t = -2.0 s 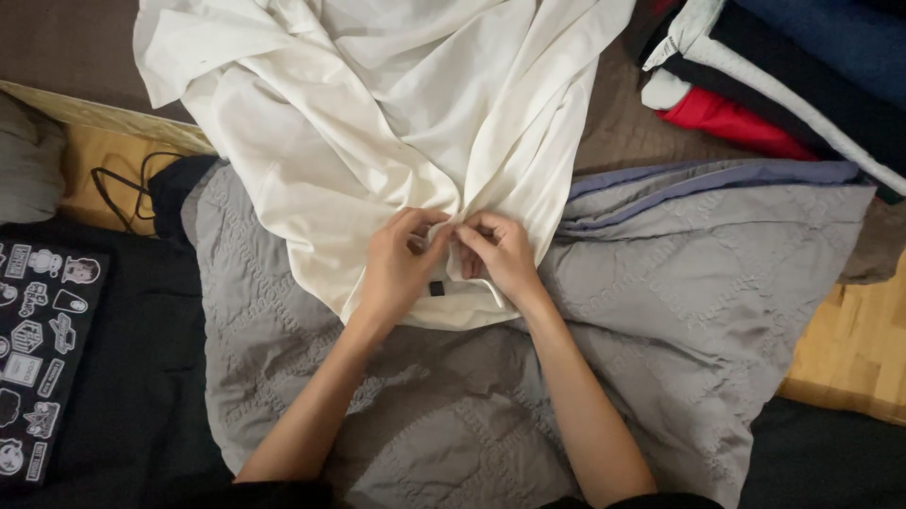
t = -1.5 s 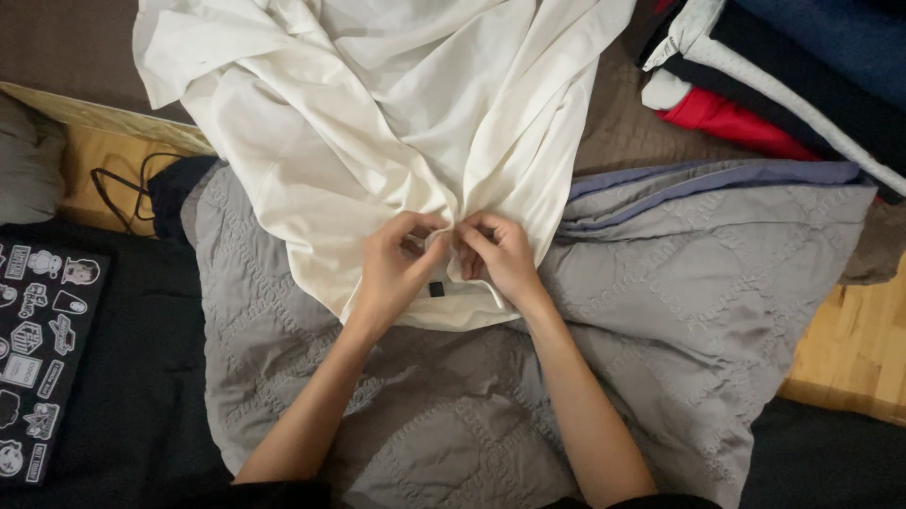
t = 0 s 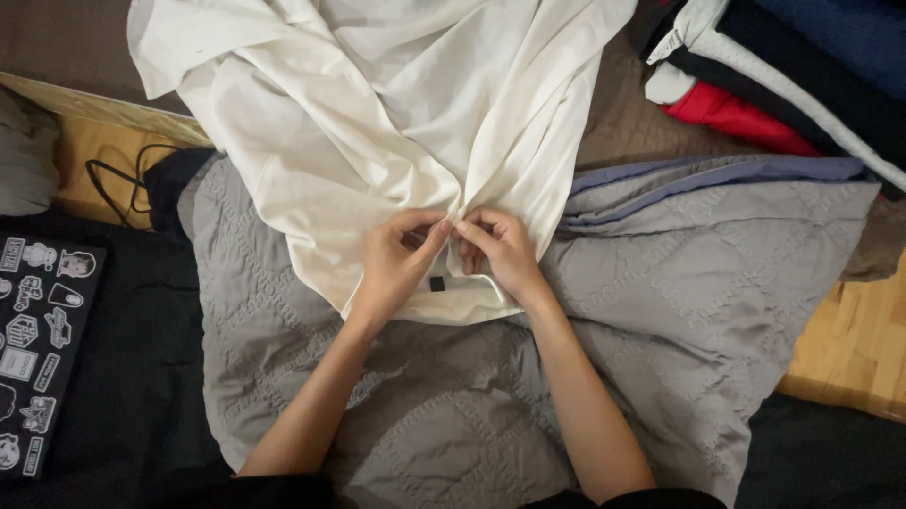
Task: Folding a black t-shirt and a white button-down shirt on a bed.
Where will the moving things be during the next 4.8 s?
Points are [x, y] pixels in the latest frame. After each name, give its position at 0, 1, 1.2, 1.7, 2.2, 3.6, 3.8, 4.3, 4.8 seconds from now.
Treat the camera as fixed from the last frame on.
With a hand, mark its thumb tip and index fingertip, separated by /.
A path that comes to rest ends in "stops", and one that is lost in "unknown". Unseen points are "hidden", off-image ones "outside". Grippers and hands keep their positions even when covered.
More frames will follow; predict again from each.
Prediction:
left hand: [445, 224]/[445, 217] [448, 229]/[444, 216] [450, 229]/[445, 217] [457, 245]/[453, 222] [447, 238]/[450, 222] [436, 231]/[449, 214] [434, 232]/[447, 215] [447, 234]/[446, 219] [450, 237]/[447, 226]

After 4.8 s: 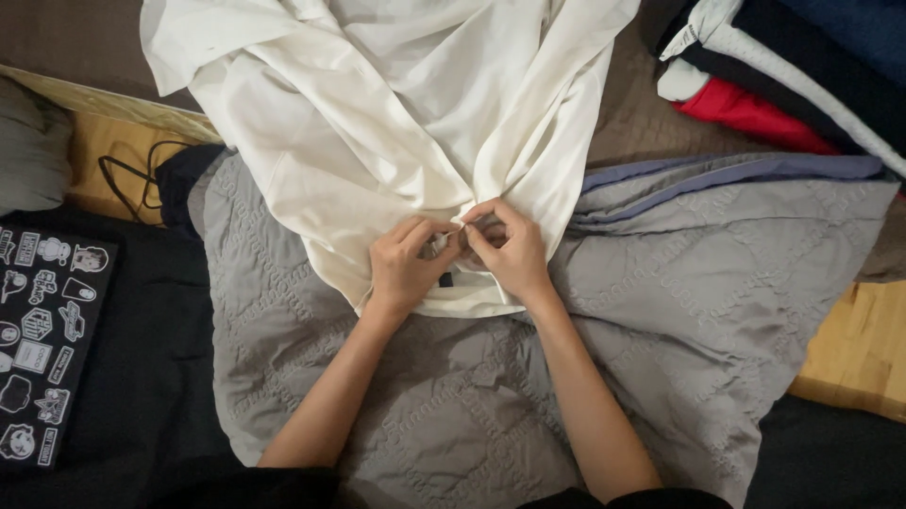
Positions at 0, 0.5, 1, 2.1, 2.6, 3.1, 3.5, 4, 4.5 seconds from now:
white button-down shirt: [425, 109] [423, 111] [422, 112] [417, 92] [412, 83] [429, 76] [423, 54] [417, 51] [431, 56]
left hand: [454, 237]/[451, 226] [451, 230]/[451, 222] [456, 230]/[452, 218] [350, 61]/[331, 66] [376, 18]/[377, 17] [420, 59]/[416, 30] [425, 57]/[402, 42] [423, 41]/[406, 37] [427, 38]/[420, 43]
right hand: [467, 227]/[467, 220] [476, 220]/[471, 217] [470, 224]/[465, 218] [550, 44]/[549, 65] [510, 5]/[516, 8] [579, 31]/[582, 44] [574, 8]/[591, 1] outside outside

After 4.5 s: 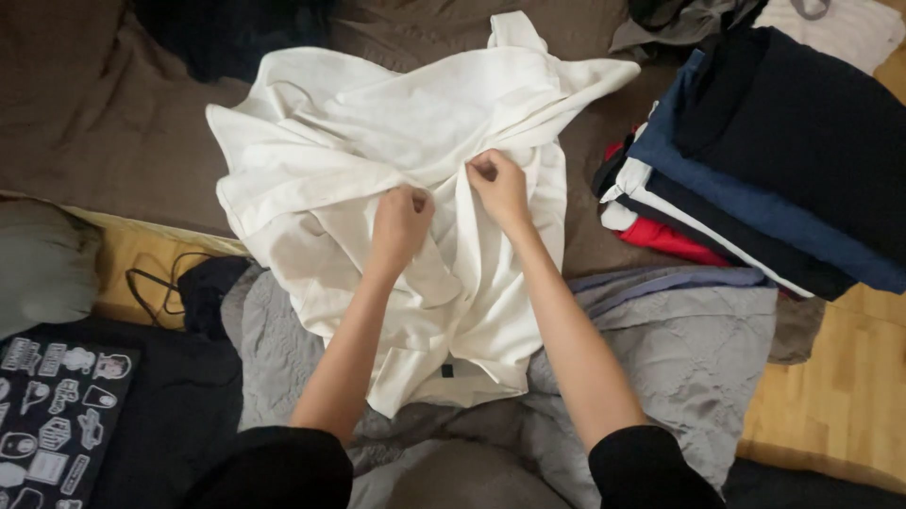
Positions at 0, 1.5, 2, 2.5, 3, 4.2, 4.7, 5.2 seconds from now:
left hand: [429, 200]/[423, 202] [417, 194]/[426, 198] [419, 198]/[424, 196] [429, 209]/[426, 197] [430, 208]/[429, 196] [427, 208]/[421, 200] [430, 209]/[426, 203] [450, 199]/[447, 192]
right hand: [468, 166]/[472, 166] [435, 196]/[434, 196] [434, 199]/[435, 199] [438, 202]/[435, 205] [440, 200]/[441, 206] [438, 191]/[443, 199] [442, 195]/[440, 200] [464, 189]/[453, 188]

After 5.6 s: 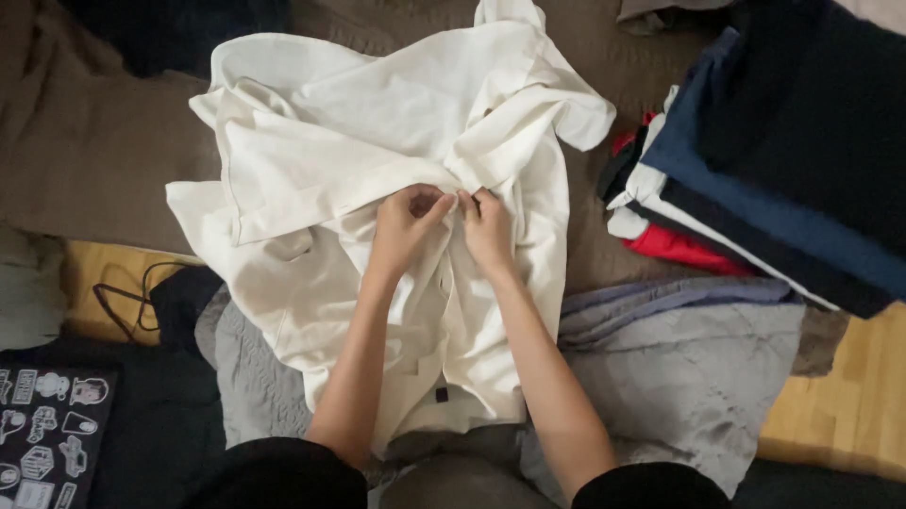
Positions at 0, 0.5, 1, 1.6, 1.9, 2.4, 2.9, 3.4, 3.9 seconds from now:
left hand: [448, 197]/[444, 198] [447, 162]/[447, 168] [450, 155]/[443, 170] [445, 171]/[441, 176] [441, 177]/[441, 173] [431, 164]/[439, 168] [436, 163]/[438, 171] [418, 163]/[433, 168] [402, 299]/[388, 269]
right hand: [462, 191]/[461, 195] [462, 155]/[456, 158] [459, 158]/[453, 158] [454, 164]/[446, 158] [457, 160]/[445, 157] [456, 157]/[448, 153] [449, 166]/[446, 168] [458, 162]/[448, 168] [477, 246]/[467, 220]

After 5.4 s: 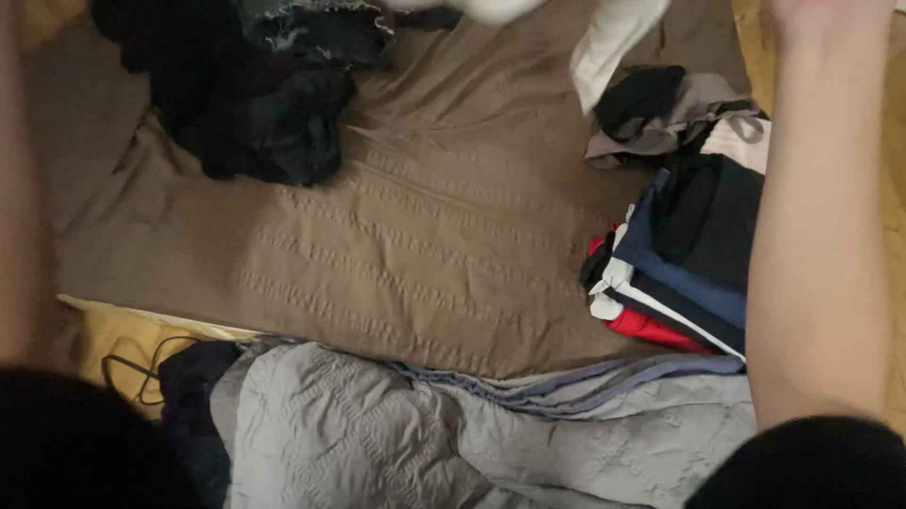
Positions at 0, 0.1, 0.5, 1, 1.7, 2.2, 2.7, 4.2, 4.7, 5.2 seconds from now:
white button-down shirt: [602, 42] [476, 34] [432, 232] [421, 227] [426, 229] [418, 219] [430, 213] [436, 230] [442, 216] [425, 227]
right hand: outside outside [584, 280]/[570, 265] [589, 324]/[581, 297] [585, 202]/[587, 201] [593, 161]/[612, 155] [799, 83]/[807, 89] [842, 98]/[817, 92] unknown

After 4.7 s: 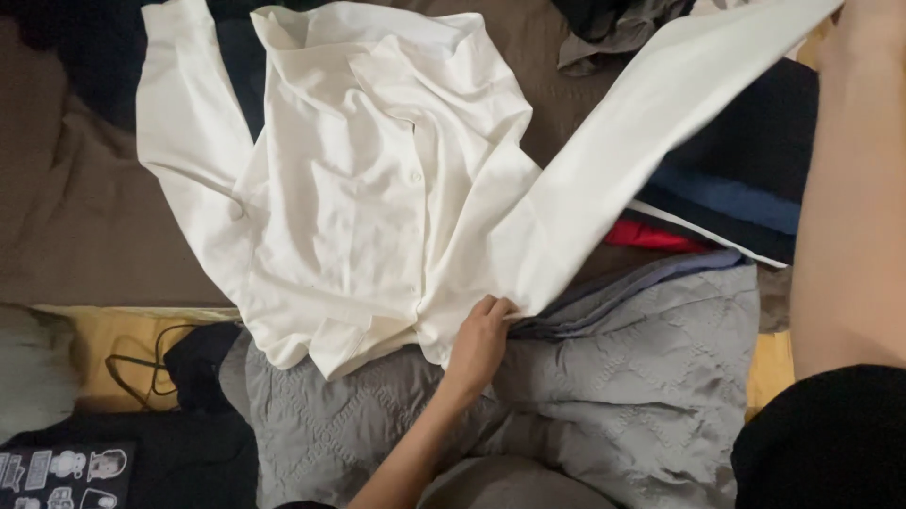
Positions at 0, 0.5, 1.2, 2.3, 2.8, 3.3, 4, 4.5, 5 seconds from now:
white button-down shirt: [396, 191] [384, 206] [386, 198] [380, 193] [387, 204] [390, 196] [379, 190] [392, 199] [391, 198]
left hand: [502, 323]/[508, 309] [482, 388]/[485, 373] [472, 383]/[458, 364] [168, 233]/[160, 223] [186, 170]/[184, 172] [197, 138]/[142, 138] [168, 125]/[165, 140] [53, 109]/[54, 115] outside

